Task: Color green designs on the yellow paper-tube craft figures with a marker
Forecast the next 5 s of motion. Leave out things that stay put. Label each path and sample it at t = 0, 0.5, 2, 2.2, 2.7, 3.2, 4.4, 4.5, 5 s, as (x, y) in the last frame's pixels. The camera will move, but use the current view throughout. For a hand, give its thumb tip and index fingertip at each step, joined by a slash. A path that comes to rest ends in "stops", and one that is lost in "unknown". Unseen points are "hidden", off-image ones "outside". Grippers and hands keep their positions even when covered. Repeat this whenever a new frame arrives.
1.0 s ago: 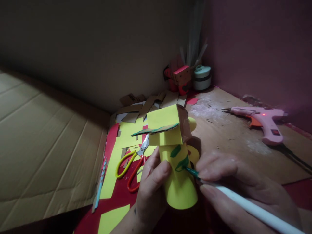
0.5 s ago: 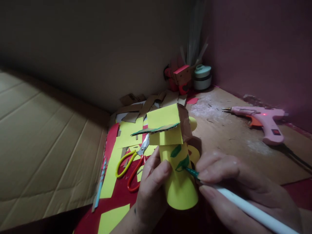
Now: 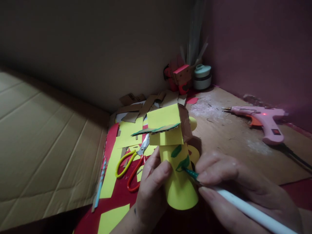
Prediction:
white marker with green tip: (245, 207) (244, 208) (243, 208) (245, 207) (252, 202) (253, 202) (240, 210) (242, 210) (244, 208)
right hand: (202, 182)/(200, 192) (202, 182)/(202, 194) (200, 182)/(205, 194) (192, 182)/(197, 182) (203, 181)/(204, 187) (204, 178)/(206, 184) (198, 187)/(199, 198) (199, 185)/(201, 196) (203, 184)/(204, 194)

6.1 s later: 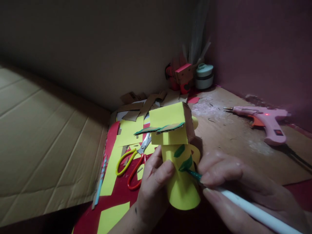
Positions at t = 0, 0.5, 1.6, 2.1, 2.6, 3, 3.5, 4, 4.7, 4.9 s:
white marker with green tip: (248, 207) (242, 209) (249, 207) (250, 206) (253, 203) (255, 203) (251, 207) (253, 204) (258, 201) (259, 201)
right hand: (203, 186)/(209, 197) (199, 184)/(202, 195) (201, 182)/(205, 192) (203, 183)/(206, 193) (206, 179)/(208, 184) (206, 179)/(209, 186) (202, 181)/(204, 188) (201, 177)/(204, 185) (203, 173)/(207, 177) (204, 174)/(208, 177)

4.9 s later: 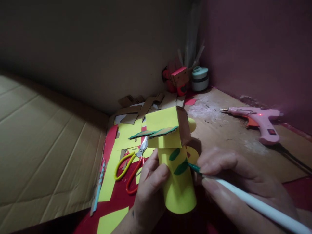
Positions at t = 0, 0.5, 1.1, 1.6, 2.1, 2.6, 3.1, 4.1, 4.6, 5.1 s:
white marker with green tip: (251, 201) (247, 206) (246, 205) (248, 204) (250, 200) (253, 197) (248, 202) (252, 198) (252, 198) (248, 201)
right hand: (199, 177)/(203, 179) (195, 181)/(202, 190) (199, 180)/(203, 188) (196, 174)/(201, 183) (198, 173)/(202, 181) (201, 172)/(204, 174) (200, 178)/(204, 185) (199, 170)/(203, 174) (199, 169)/(203, 173) (199, 177)/(203, 184)

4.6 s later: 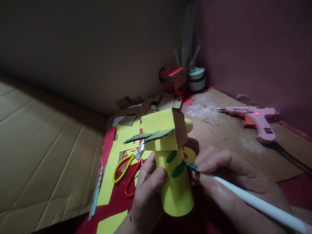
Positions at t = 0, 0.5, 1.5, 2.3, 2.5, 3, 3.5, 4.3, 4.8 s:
yellow paper-tube craft figure: (170, 162) (171, 161) (170, 162) (170, 162) (171, 162) (171, 162) (165, 159) (153, 150) (144, 150)
white marker with green tip: (249, 199) (244, 202) (250, 198) (249, 199) (249, 199) (245, 203) (242, 198) (237, 189) (224, 194)
left hand: (166, 166)/(176, 164) (165, 165)/(173, 171) (166, 164)/(175, 162) (167, 164)/(175, 164) (167, 165)/(177, 164) (167, 165)/(174, 169) (155, 162)/(166, 152) (141, 152)/(157, 139) (134, 151)/(156, 147)
right hand: (196, 170)/(200, 174) (196, 178)/(200, 186) (198, 170)/(201, 176) (199, 172)/(203, 179) (198, 171)/(200, 177) (195, 179)/(197, 184) unknown

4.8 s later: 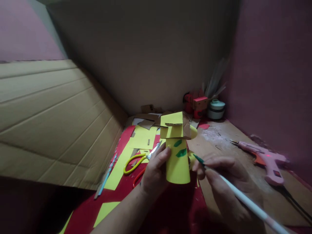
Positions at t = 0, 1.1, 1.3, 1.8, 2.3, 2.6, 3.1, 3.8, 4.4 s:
yellow paper-tube craft figure: (177, 148) (179, 147) (181, 145) (184, 146) (177, 149) (174, 149) stops
white marker with green tip: (236, 192) (210, 184) (211, 182) (217, 178) (209, 182) (206, 184) (233, 171) (220, 152) (220, 154)
left hand: (172, 146)/(184, 149) (175, 147)/(181, 145) (179, 149)/(185, 144) (186, 164)/(185, 143) (172, 160)/(166, 148) (182, 174)/(163, 142) (176, 172)/(167, 144) stops
right hand: (202, 170)/(204, 170) (191, 170)/(193, 161) (197, 169)/(197, 160) (202, 164)/(203, 153) (194, 168)/(193, 159) (192, 171)/(190, 160) (198, 151)/(194, 149) (190, 147)/(191, 155) (189, 149)/(191, 158)

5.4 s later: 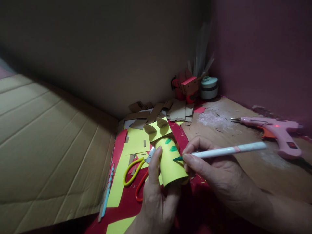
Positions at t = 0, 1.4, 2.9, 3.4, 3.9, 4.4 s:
white marker with green tip: (220, 152) (223, 148) (232, 164) (232, 164) (234, 165) (237, 162)
right hand: (182, 154)/(187, 161) (185, 148)/(191, 157) (182, 160)/(188, 170) (182, 158)/(188, 170) (183, 159)/(191, 172) (187, 159)/(196, 173)

